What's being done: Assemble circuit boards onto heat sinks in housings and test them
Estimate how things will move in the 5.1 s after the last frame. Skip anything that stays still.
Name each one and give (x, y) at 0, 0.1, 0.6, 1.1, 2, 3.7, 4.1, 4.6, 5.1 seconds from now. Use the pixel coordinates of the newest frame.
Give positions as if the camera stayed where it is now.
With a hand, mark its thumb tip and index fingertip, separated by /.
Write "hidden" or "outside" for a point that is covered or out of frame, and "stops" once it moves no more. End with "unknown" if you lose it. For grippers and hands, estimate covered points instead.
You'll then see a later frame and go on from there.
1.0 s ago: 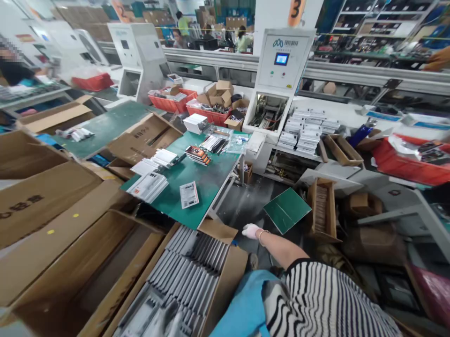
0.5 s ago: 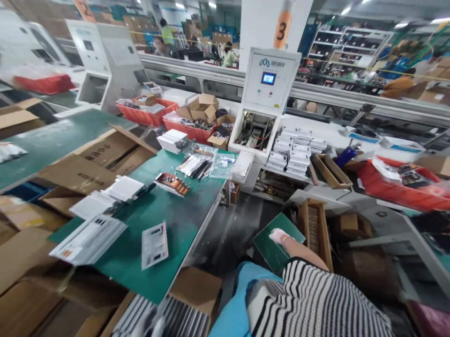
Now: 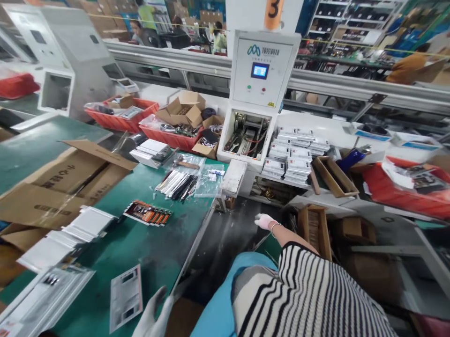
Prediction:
assembled silver modules with white covers: hidden hidden hidden (284, 151) (261, 154) (223, 164) (223, 164) (214, 172) (209, 176)
right hand: (253, 221)/(254, 217) (259, 218)/(260, 215) (280, 170)/(283, 163) (277, 159)/(274, 147) (254, 149)/(252, 127) (224, 151)/(233, 138) (221, 153)/(231, 138) (258, 124)/(264, 112) (256, 98)/(262, 89)

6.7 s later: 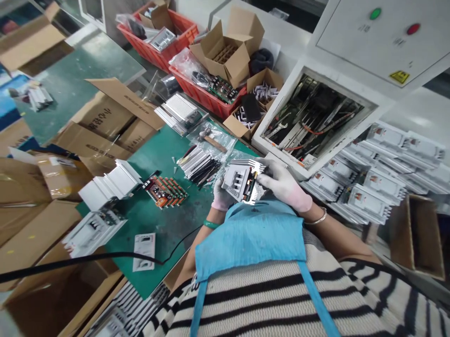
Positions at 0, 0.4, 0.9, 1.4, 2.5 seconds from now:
assembled silver modules with white covers: (243, 182) (244, 183) (244, 171) (239, 175) (303, 113)
left hand: (224, 176)/(233, 172) (227, 177)/(239, 174) (232, 173)/(228, 163) (242, 179)/(228, 168) (216, 190)/(216, 197)
right hand: (257, 177)/(253, 160) (259, 179)/(254, 163) (252, 182)/(255, 155) (250, 188)/(241, 172) (301, 127)/(310, 102)

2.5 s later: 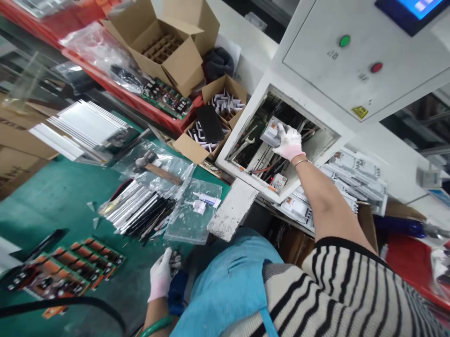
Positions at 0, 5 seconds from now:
left hand: (172, 247)/(174, 253) (163, 286)/(162, 277)
right hand: (272, 149)/(279, 123) (215, 251)/(214, 254)

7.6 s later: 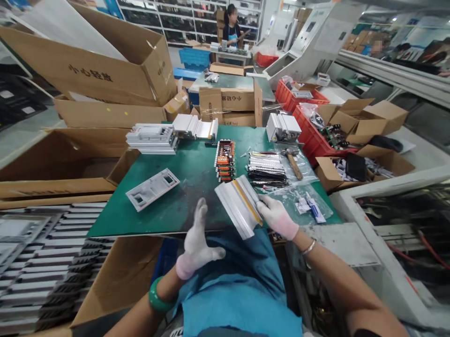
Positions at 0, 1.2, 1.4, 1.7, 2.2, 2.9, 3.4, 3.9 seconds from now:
thin black strip: hidden hidden (267, 183) (256, 218) (246, 223) (250, 205) (253, 211) (271, 219)
left hand: (229, 250)/(212, 208) (238, 223)/(238, 221) (236, 224)/(236, 216) (243, 227)/(243, 212) (243, 226)/(238, 220) (244, 225)/(242, 222) stops
right hand: (256, 204)/(250, 201) (275, 174)/(276, 174) (273, 182)/(269, 179) (253, 217)/(251, 221) (264, 217)/(260, 215) (260, 206)/(253, 208) (270, 214)/(264, 215) (295, 222)/(284, 221)

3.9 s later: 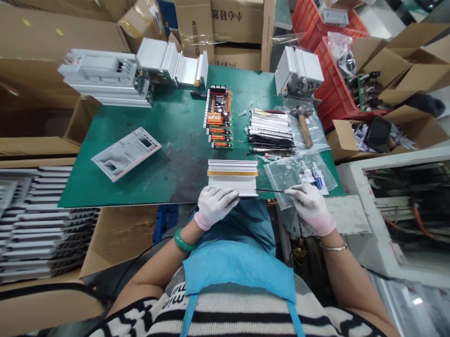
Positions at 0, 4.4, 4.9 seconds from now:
assembled silver modules with white covers: hidden (448, 187) (438, 191)
right hand: (295, 196)/(284, 193) (415, 197)/outside (409, 198)/outside

